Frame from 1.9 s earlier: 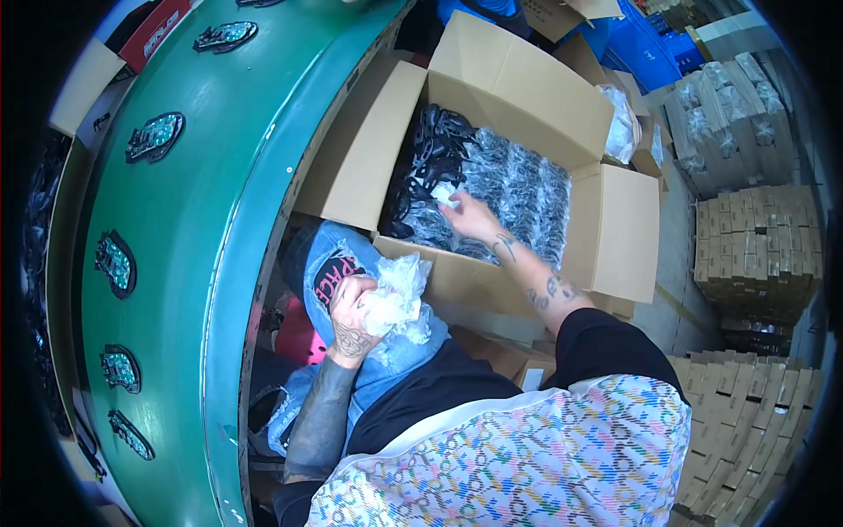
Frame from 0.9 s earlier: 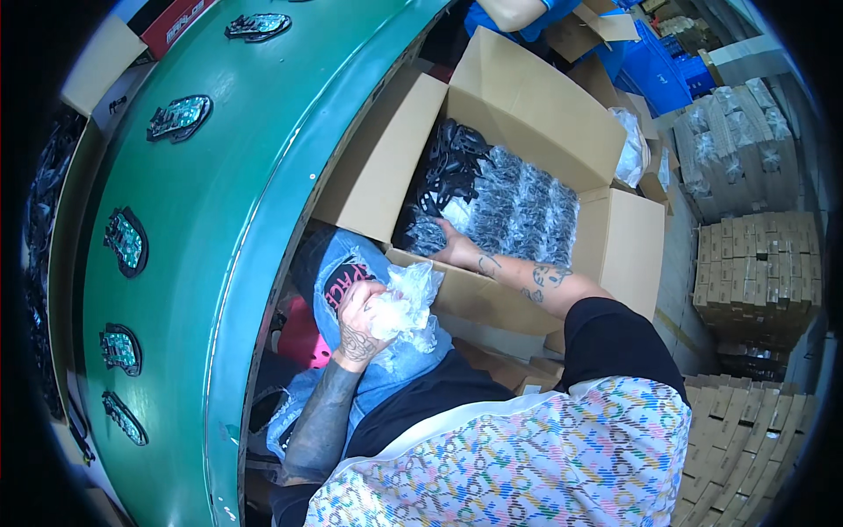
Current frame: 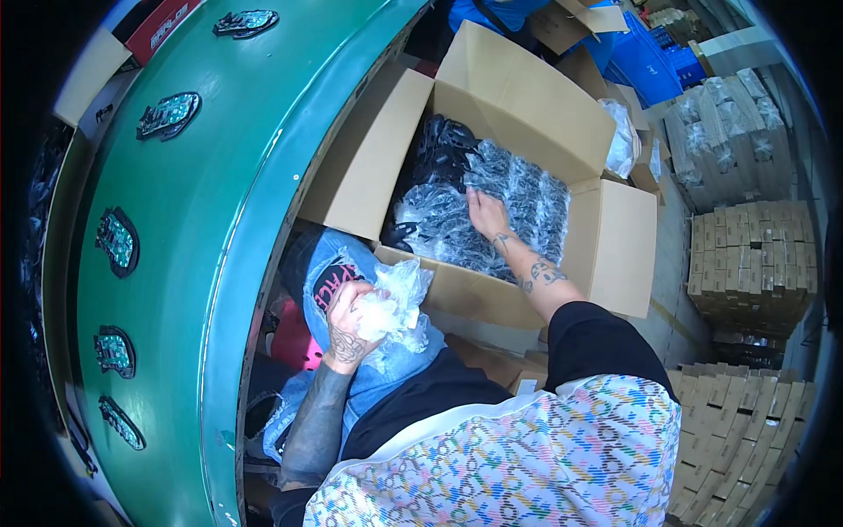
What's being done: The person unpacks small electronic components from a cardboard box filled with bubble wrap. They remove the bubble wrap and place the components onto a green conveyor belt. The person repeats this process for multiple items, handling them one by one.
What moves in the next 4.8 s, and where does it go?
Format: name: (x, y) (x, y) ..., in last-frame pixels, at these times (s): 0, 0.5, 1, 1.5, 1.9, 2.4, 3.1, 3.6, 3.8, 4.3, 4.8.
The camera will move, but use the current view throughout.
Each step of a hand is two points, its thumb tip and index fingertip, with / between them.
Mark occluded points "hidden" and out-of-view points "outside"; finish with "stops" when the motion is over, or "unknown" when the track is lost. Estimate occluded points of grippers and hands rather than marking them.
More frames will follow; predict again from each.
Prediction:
clear plastic wrap: (435, 215) (425, 212) (426, 210) (438, 168) (459, 132) (451, 139) hidden hidden hidden hidden hidden
clear plastic wrap: hidden hidden hidden hidden hidden hidden (420, 217) (418, 186) (431, 173) (440, 238) (434, 239)
left hand: (391, 313)/(386, 297) (393, 312)/(386, 296) (392, 312)/(385, 295) (399, 318)/(386, 303) (395, 313)/(379, 297) (398, 311)/(362, 268) (393, 308)/(380, 298) (393, 321)/(378, 303) stops
right hand: (470, 189)/(474, 201) (440, 183)/(447, 194) (439, 181)/(448, 187) (453, 126)/(466, 138) (472, 95)/(479, 108) (479, 105)/(484, 123) (413, 180)/(412, 168) (443, 143)/(448, 139) (456, 133)/(459, 131) (453, 235)/(457, 214) (433, 222)/(444, 221)

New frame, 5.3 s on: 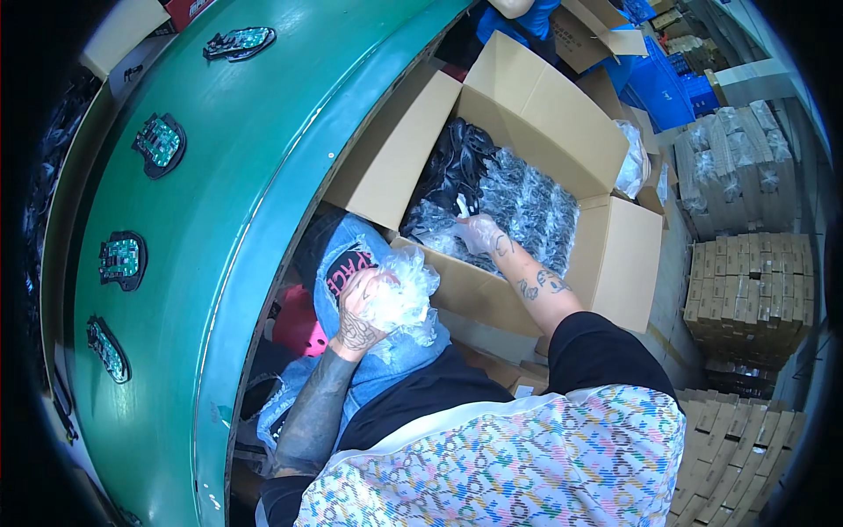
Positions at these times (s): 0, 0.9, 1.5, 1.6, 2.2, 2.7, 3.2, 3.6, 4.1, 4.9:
crumpled wad of clear plastic wrap: (400, 291) (397, 292) (397, 293) (394, 294) (396, 291) (392, 312) (376, 358) outside hidden hidden
clear plastic wrap: (441, 228) (441, 218) (478, 181) (477, 183) (483, 166) (444, 309) hidden hidden hidden hidden
left hand: (406, 306)/(391, 280) (400, 307)/(386, 282) (402, 306)/(385, 282) (401, 311)/(383, 284) (401, 306)/(390, 278) (408, 321)/(395, 279) (389, 363)/(367, 341) outside (327, 500)/(322, 497) (303, 486)/(296, 481)
right hand: (453, 217)/(458, 230) (451, 197)/(461, 199) (483, 156)/(489, 157) (485, 161)/(492, 163) (499, 151)/(504, 152) (389, 290)/(391, 283) (360, 280)/(351, 297) (322, 457)/(314, 445) outside (459, 185)/(459, 185)

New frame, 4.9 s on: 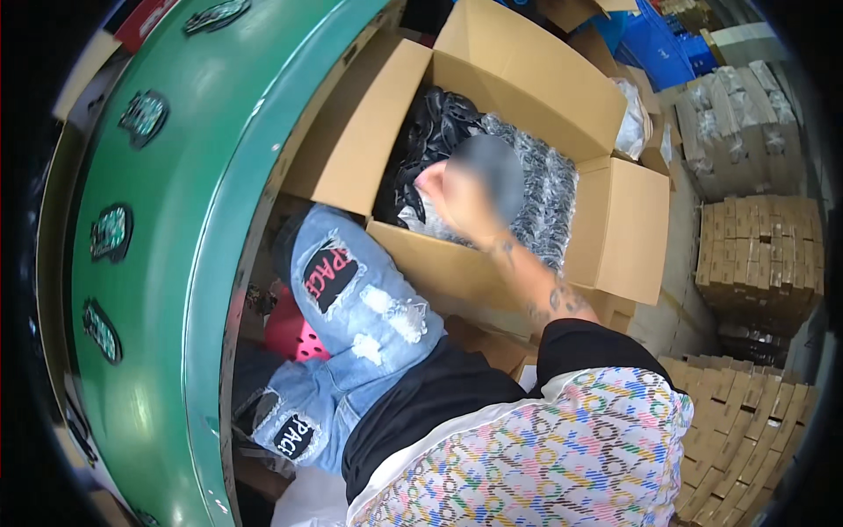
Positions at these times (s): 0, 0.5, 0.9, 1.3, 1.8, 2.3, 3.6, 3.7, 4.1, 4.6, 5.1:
clear plastic wrap: (497, 130) (480, 150) (469, 141) (465, 133) (470, 142) (476, 142) (491, 128) (457, 144) (439, 171) (443, 174) (417, 216)
left hand: (306, 483)/(301, 479) (307, 482)/(306, 477) (282, 398)/(278, 389) (277, 396)/(273, 388) (261, 399)/(256, 393) (262, 398)/(257, 391) (275, 387)/(271, 378) (298, 363)/(292, 356) (455, 298)/(452, 282) (438, 216)/(475, 222) (424, 220)/(426, 209)
right hand: (422, 184)/(423, 182) (476, 144)/(499, 126) (465, 143)/(486, 122) (464, 131)/(487, 119) (499, 120)/(497, 127) (502, 121)/(502, 132) (513, 94)/(516, 104) (474, 113)/(478, 115) (462, 150)/(465, 156) (462, 193)/(464, 192) (512, 135)/(515, 143)

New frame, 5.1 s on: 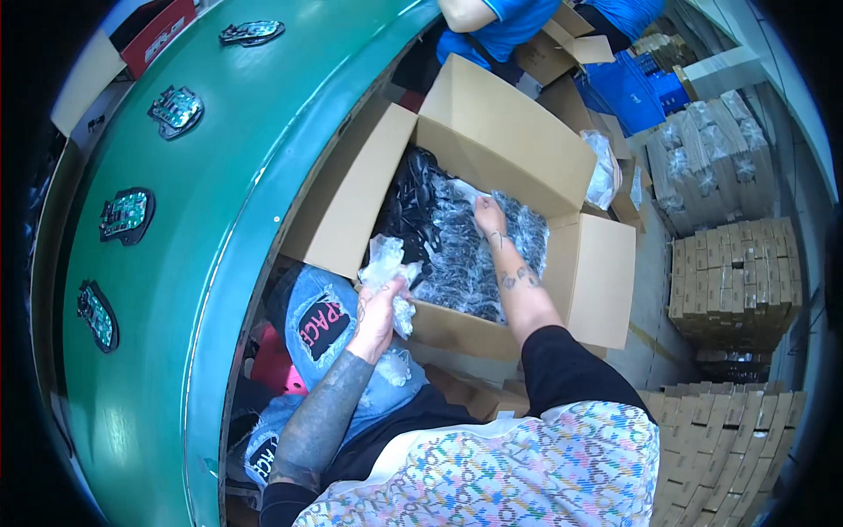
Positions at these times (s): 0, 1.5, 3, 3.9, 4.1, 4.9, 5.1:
clear plastic wrap: (390, 274) (381, 280) (376, 284) (398, 301) (392, 300) (396, 293) (398, 294)
clear plastic wrap: (457, 215) (440, 196) (390, 264) hidden hidden hidden hidden
clear plastic wrap: hidden hidden (436, 221) (425, 214) (399, 291) hidden hidden
clear plastic wrap: hidden hidden hidden hidden (445, 230) (448, 224) (453, 213)
left hand: (400, 278)/(401, 268) (370, 267)/(395, 274) (392, 278)/(399, 278) (378, 270)/(405, 293) (381, 274)/(414, 280) (409, 290)/(408, 288) (410, 290)/(409, 286)
right hand: (477, 194)/(480, 201) (464, 173)/(468, 183) (403, 292)/(403, 292) (443, 207)/(444, 208) (404, 313)/(401, 306) (463, 197)/(468, 206) (473, 184)/(480, 197)

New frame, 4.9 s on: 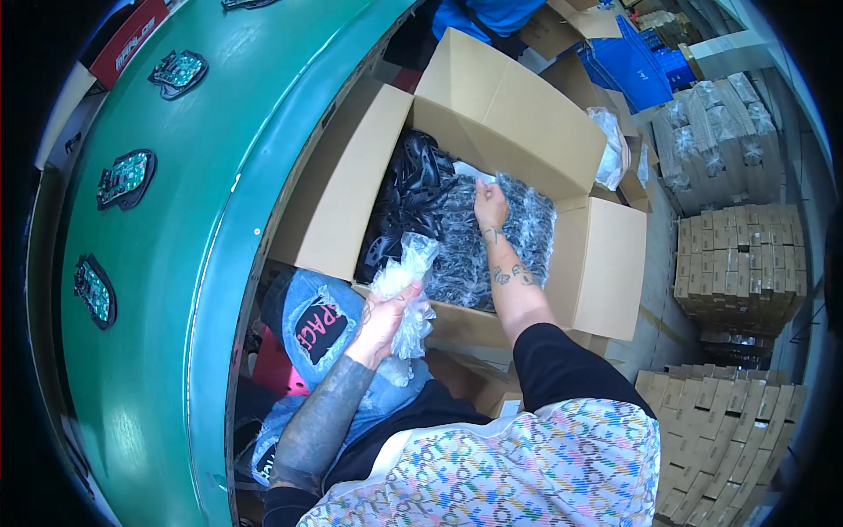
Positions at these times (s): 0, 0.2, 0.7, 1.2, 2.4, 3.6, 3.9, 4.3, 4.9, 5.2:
clear plastic wrap: (407, 286) (409, 286) (407, 288) (410, 298) (402, 301) stops
clear plastic wrap: (462, 208) (468, 198) (460, 181) (478, 156) hidden hidden hidden hidden hidden hidden
clear plastic wrap: hidden hidden hidden hidden (452, 231) (439, 230) (454, 230) (468, 193) (458, 152) (485, 148)
left hand: (420, 283)/(420, 280) (421, 283)/(421, 278) (422, 284)/(420, 282) (413, 283)/(412, 257) (409, 281)/(412, 271) (411, 287)/(409, 273) (409, 287)/(407, 275) (412, 289)/(411, 275) (404, 292)/(401, 264) (405, 282)/(405, 266)
right hand: (478, 180)/(483, 189) (490, 167)/(496, 180) (479, 147)/(481, 155) (535, 136)/(520, 147) (459, 211)/(466, 208) (449, 210)/(446, 211) (469, 197)/(472, 202) (500, 160)/(501, 168) (500, 134)/(496, 141) (548, 150)/(530, 149)

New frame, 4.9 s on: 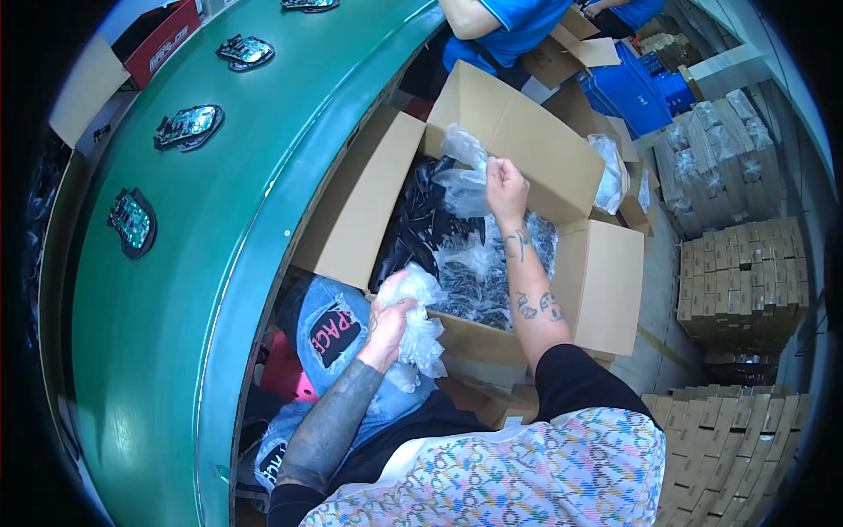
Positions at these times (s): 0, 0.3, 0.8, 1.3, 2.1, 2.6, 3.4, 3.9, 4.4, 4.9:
clear plastic wrap: (415, 314) (415, 311) (398, 315) (404, 348) (388, 309) (377, 308) stops
clear plastic wrap: (465, 174) (490, 169) (376, 260) hidden hidden hidden hidden hidden hidden hidden
clear plastic wrap: hidden hidden (465, 248) (447, 254) (399, 283) hidden hidden hidden hidden hidden
clear plastic wrap: (461, 292) (461, 292) (461, 292) (461, 292) (461, 292) (448, 294) (448, 281) (447, 266) (455, 263) (453, 259)
left hand: (414, 302)/(412, 276) (416, 291)/(415, 279) (396, 281)/(392, 273) (406, 370)/(399, 340) (408, 300)/(403, 287) (393, 302)/(387, 289) stops
right hand: (504, 157)/(500, 164) (547, 169)/(531, 170) (418, 284)/(405, 281) (459, 240)/(462, 239) (400, 316)/(395, 309) (456, 321)/(444, 272) (461, 297)/(445, 262) (447, 286)/(448, 243) (475, 244)/(469, 255) (475, 235)/(479, 246)

